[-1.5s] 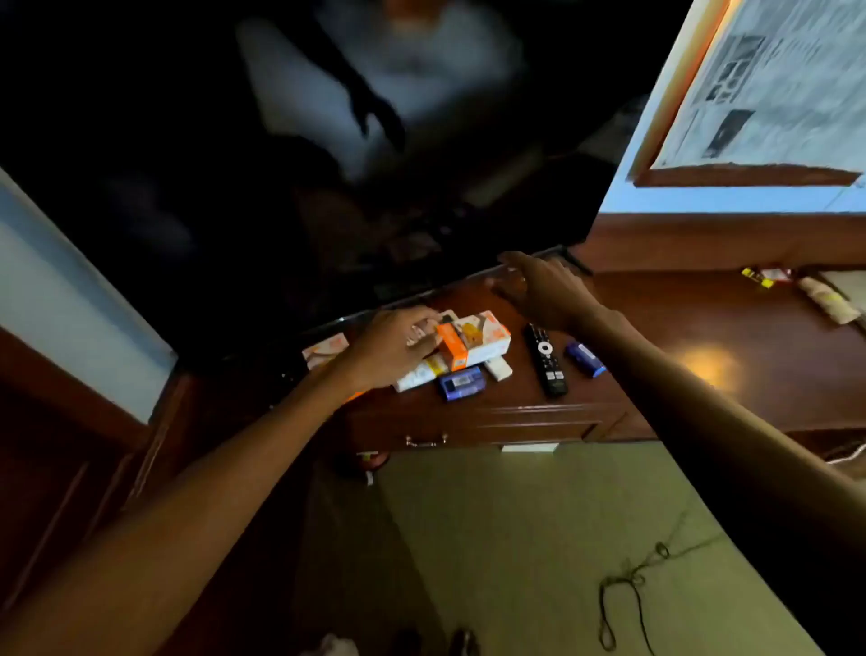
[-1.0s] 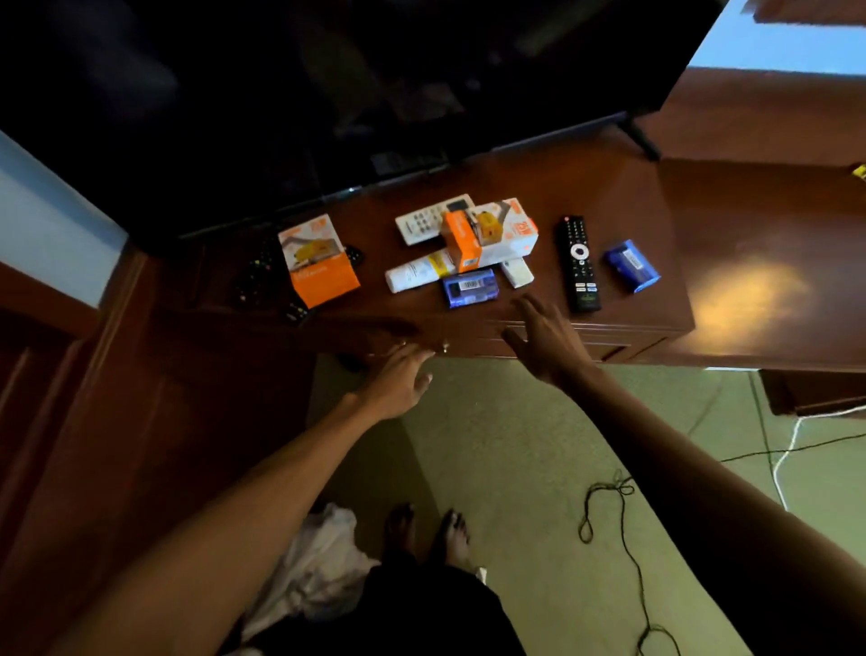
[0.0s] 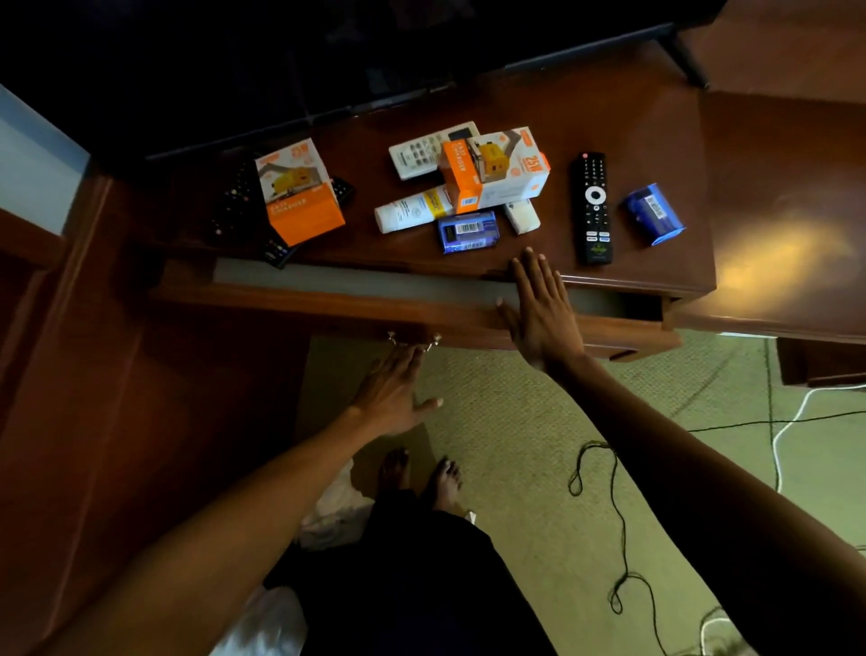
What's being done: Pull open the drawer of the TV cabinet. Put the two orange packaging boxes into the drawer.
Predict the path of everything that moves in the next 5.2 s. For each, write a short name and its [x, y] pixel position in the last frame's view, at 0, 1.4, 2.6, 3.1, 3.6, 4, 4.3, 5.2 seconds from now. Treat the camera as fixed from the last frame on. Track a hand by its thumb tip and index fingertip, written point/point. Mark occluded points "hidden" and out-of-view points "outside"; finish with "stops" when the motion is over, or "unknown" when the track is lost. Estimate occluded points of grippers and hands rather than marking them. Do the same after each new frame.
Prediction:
wooden cabinet drawer: [414, 308] [410, 360] [419, 365] stops
orange and white charger box: [300, 192] [300, 192] [320, 181] [363, 145] [371, 119] [205, 226] [183, 326] [244, 352]
orange and white charger box: [495, 169] [495, 169] [483, 163] [491, 170] [488, 120] [309, 221] [277, 336] [294, 361]
left hand: [440, 399]/[420, 346] [399, 462]/[391, 409] [325, 192]/[282, 149] [366, 157]/[329, 84] [377, 131]/[337, 58] [201, 252]/[160, 182] [172, 349]/[142, 281] [240, 366]/[217, 314]
right hand: [502, 301]/[520, 264] [473, 456]/[483, 416] [477, 156]/[504, 154] [492, 151]/[532, 164] [494, 119]/[530, 71] [303, 228]/[307, 169] [271, 337]/[273, 288] [297, 357]/[307, 323]

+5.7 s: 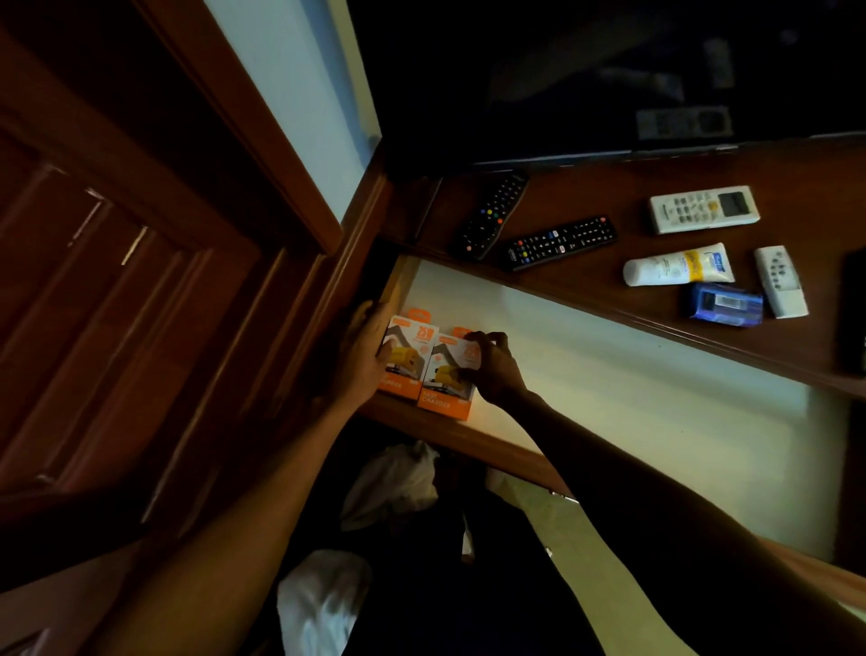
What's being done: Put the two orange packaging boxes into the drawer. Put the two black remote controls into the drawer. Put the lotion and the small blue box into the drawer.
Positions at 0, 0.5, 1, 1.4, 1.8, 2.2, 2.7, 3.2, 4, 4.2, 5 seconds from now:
rounded black remote control: [492, 215] [492, 215] [492, 215] [492, 215] [497, 207] [465, 227] [473, 293] [516, 375] [499, 382] stops
rectangular black remote control: [560, 242] [560, 242] [560, 242] [560, 242] [555, 244] [539, 251] [560, 282] [582, 405] [545, 400] [529, 394] [541, 404]
left hand: [390, 338]/[383, 300] [386, 348]/[367, 308] [391, 339]/[373, 304] [414, 298]/[409, 267] [500, 243]/[469, 206] [459, 263]/[446, 217] [459, 256]/[459, 233] [516, 349]/[521, 332] [515, 361]/[520, 338] [503, 364]/[514, 334] [614, 290]/[618, 284]
right hand: [458, 374]/[470, 338] [438, 374]/[436, 323] [439, 372]/[439, 327] [458, 352]/[466, 320] [537, 272]/[547, 206] [530, 273]/[525, 232] [521, 298]/[538, 245] [558, 389]/[586, 351] [544, 393]/[556, 356] [530, 392]/[545, 352] [618, 348]/[631, 341]

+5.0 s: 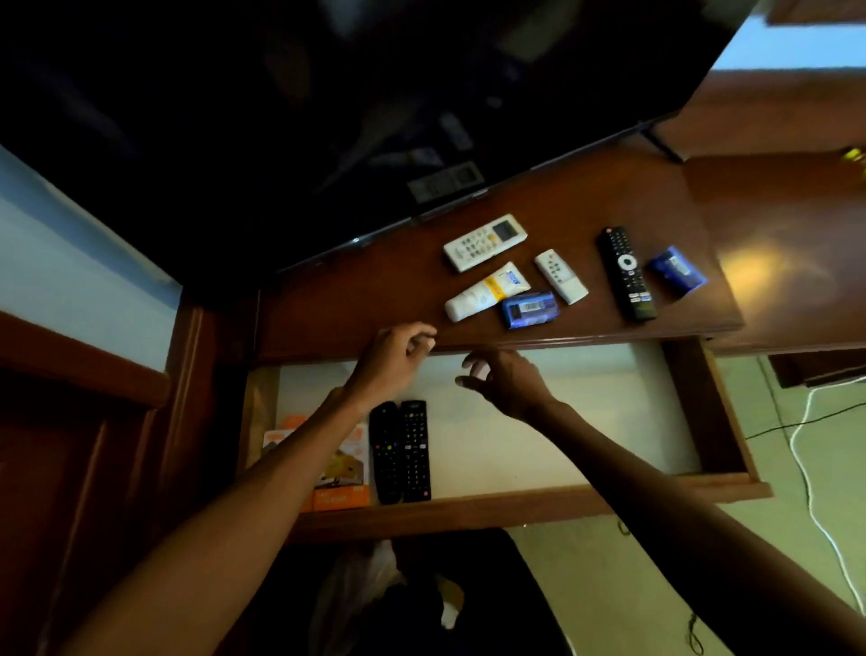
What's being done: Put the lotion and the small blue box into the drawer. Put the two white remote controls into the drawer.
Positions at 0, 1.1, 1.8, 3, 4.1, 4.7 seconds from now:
white and yellow lotion tube: [487, 292] [454, 386] [472, 419] [448, 454] [454, 462] [454, 462]
small blue box: [529, 310] [517, 401] [515, 426] [476, 468] stops
large white remote with screen: [484, 242] [484, 242] [484, 242] [484, 242] [493, 243] [496, 407]
small white remote control: [560, 276] [560, 276] [560, 276] [560, 276] [549, 270] [566, 404]
left hand: [430, 338]/[434, 330] [449, 424]/[452, 355] [482, 435]/[468, 397] [458, 455]/[447, 406] [504, 259]/[506, 216] [519, 415]/[502, 360]
right hand: [457, 382]/[467, 371] [516, 416]/[518, 388] [516, 427]/[516, 402] [487, 482]/[476, 445] [542, 276]/[541, 248] [550, 410]/[547, 378]

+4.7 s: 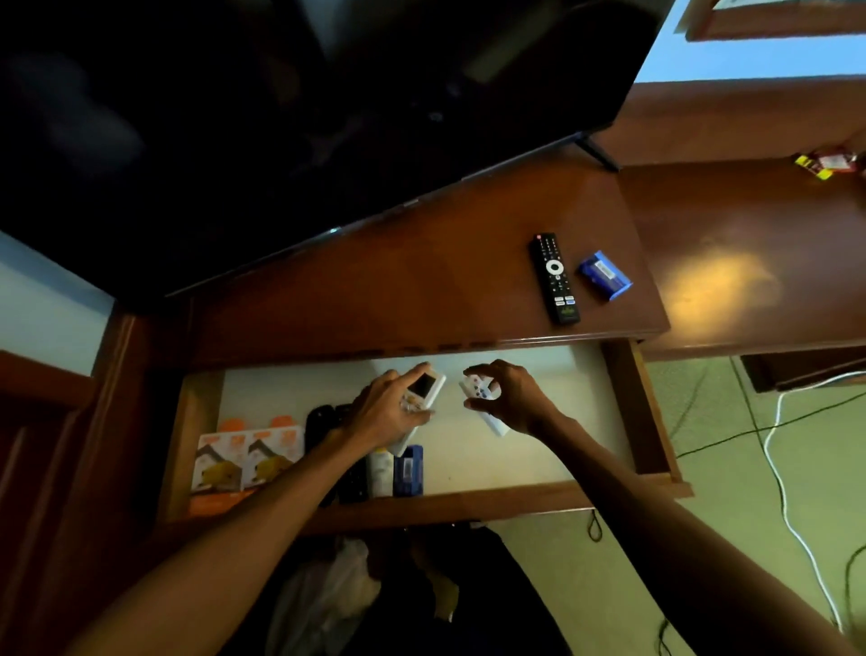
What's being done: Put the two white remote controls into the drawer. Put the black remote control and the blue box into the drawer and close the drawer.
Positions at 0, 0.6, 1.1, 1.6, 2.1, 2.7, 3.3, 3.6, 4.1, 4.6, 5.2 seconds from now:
large white remote with screen: [414, 406] [452, 420] [440, 443] [440, 451] stops
small white remote control: [486, 403] [501, 422] [472, 447] [466, 459] stops
black remote with white ring: [556, 277] [556, 277] [556, 277] [556, 277] [556, 277] [545, 284] [504, 380] [500, 421] [486, 434] stops
small blue box: [605, 275] [605, 275] [605, 275] [605, 275] [605, 275] [597, 272] [558, 372] [550, 424] [529, 423] [513, 447] [504, 465]
left hand: [434, 413]/[423, 360] [472, 417]/[448, 379] [443, 437]/[432, 401] [449, 413]/[441, 397] [555, 281]/[544, 265] [562, 273]/[550, 231] [522, 369]/[521, 318] [514, 410]/[509, 364] [503, 419]/[484, 381] [491, 391]/[475, 378] [424, 477]/[416, 452]
right hand: [465, 408]/[467, 377] [486, 425]/[494, 399] [477, 458]/[474, 421] [477, 468]/[477, 419] [601, 302]/[614, 287] [594, 283]/[595, 243] [547, 385]/[556, 350] [540, 436]/[553, 403] [523, 435]/[533, 402] [517, 461]/[518, 426] [484, 470]/[491, 444]

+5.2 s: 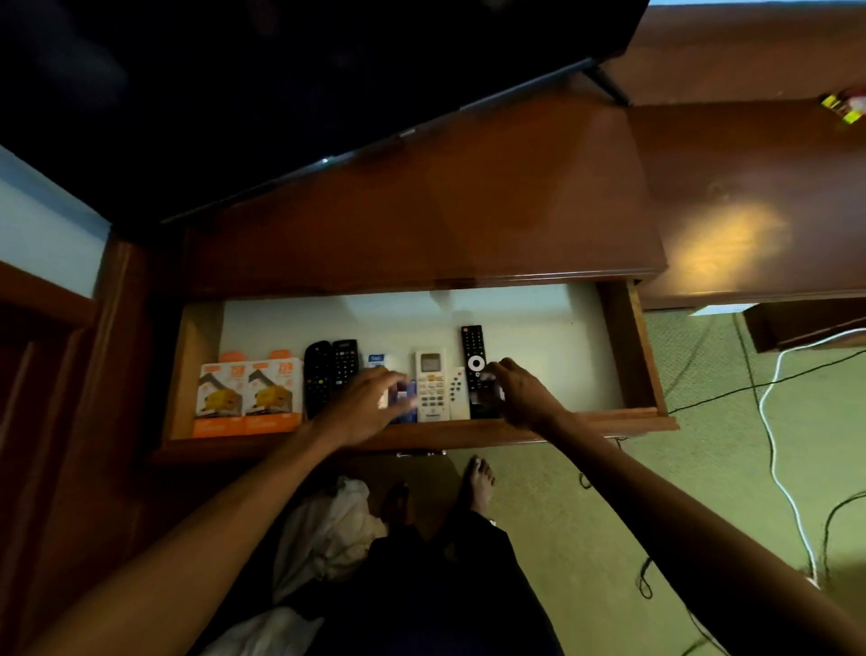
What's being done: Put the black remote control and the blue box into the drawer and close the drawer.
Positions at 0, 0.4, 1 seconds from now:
wooden cabinet drawer: [417, 368] [417, 367] [414, 334]
left hand: [416, 400]/[409, 380] [339, 462]/[343, 396] [337, 380]/[333, 309]
right hand: [475, 399]/[482, 377] [470, 452]/[466, 385] [459, 378]/[465, 304]

